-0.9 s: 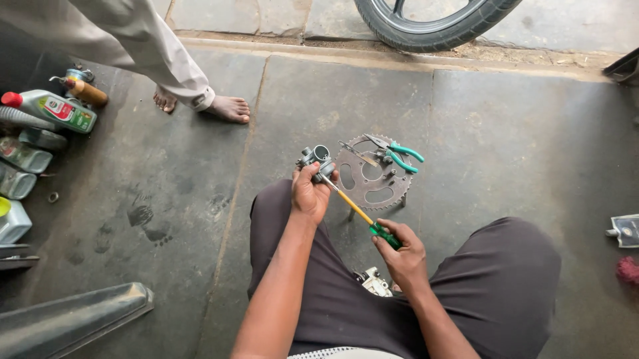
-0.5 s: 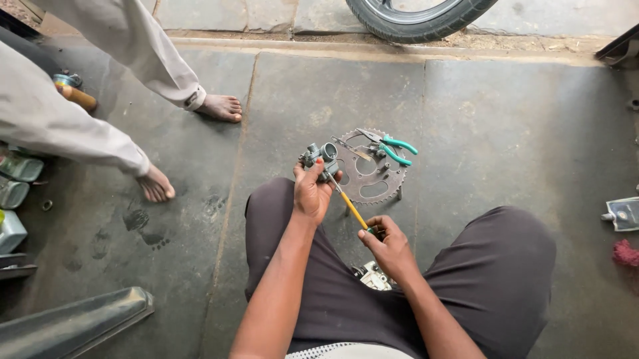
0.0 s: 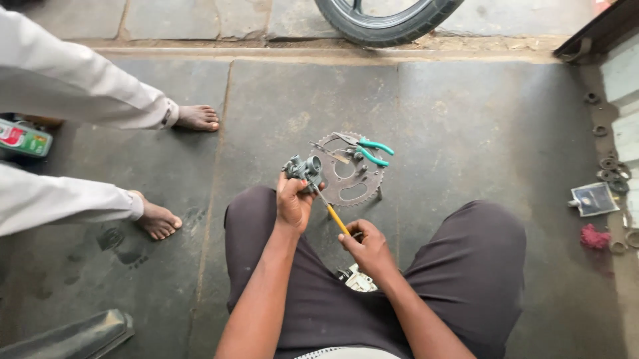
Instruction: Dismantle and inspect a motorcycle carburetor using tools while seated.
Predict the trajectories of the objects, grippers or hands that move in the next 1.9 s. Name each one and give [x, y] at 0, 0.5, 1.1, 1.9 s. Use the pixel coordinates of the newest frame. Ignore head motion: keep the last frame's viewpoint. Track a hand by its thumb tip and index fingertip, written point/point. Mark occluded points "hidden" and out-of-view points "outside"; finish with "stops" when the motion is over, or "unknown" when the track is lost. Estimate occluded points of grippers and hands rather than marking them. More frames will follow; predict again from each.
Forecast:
grey metal carburetor: [304, 173] [317, 175] [331, 180] [340, 190]
screwdriver with yellow shaft and green handle: [340, 223] [346, 232] [378, 230] [373, 232]
left hand: [301, 181]/[300, 162] [315, 188]/[316, 170] [340, 200]/[325, 169] [348, 209]/[336, 177]
right hand: [342, 234]/[345, 230] [339, 234]/[342, 229] [355, 224]/[357, 212] [363, 226]/[369, 210]

